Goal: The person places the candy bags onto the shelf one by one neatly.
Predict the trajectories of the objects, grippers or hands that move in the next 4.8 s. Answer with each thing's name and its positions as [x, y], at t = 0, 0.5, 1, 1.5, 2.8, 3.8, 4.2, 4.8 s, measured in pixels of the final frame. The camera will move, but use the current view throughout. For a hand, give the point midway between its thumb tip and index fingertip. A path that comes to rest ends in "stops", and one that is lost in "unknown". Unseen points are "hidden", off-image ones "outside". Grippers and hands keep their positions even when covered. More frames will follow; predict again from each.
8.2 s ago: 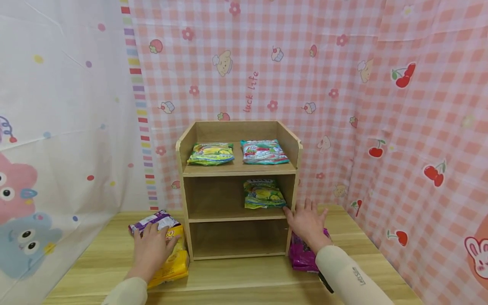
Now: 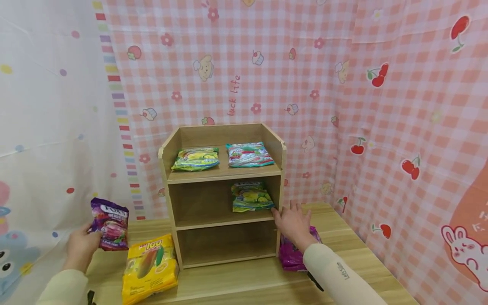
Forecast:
purple Fox's berries candy bag: [111, 225] [126, 209] [134, 202] [123, 190] [192, 214] [200, 219] stops
left hand: [102, 222] [119, 213] [127, 206] [118, 197] [179, 216] [185, 222] [181, 221] [191, 222]

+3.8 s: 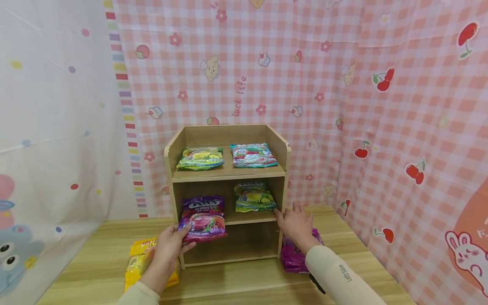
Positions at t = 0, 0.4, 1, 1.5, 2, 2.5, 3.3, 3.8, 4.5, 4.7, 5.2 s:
purple Fox's berries candy bag: [203, 218] [205, 217] [204, 217] [205, 216] [204, 214] [204, 207] [204, 206] [203, 203] [204, 200] stops
left hand: [188, 220] [184, 220] [194, 221] [209, 231] [211, 227] [210, 219] [212, 221] [215, 220] stops

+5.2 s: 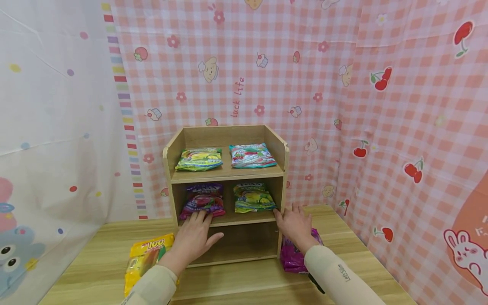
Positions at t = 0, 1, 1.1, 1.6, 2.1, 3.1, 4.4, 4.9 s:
left hand: [217, 221] [218, 221] [218, 221] [216, 223] [209, 227] [172, 243] [140, 263] [141, 261]

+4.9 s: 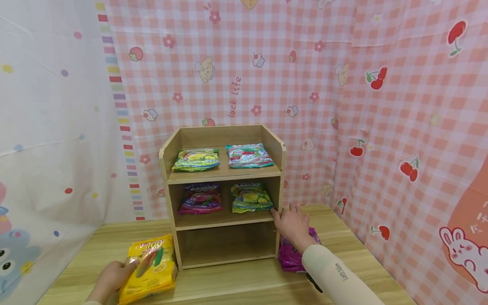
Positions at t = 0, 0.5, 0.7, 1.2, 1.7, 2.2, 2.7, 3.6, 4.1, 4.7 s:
yellow Lot 100 mango candy bag: [149, 268] [148, 269] [147, 269] [150, 269] [150, 269] [148, 267] [145, 257] [138, 249] [151, 252] [186, 262]

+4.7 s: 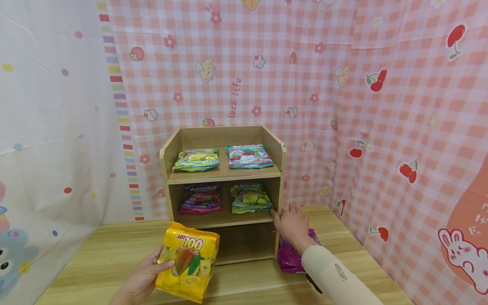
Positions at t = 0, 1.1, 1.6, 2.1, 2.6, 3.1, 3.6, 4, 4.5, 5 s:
yellow Lot 100 mango candy bag: [188, 262] [205, 253] [203, 258] [206, 257] [206, 257] [205, 252] [206, 245] stops
left hand: [177, 247] [187, 248] [194, 260] [195, 263] [206, 274] [209, 269] [207, 254] [209, 260] [213, 274] [215, 270]

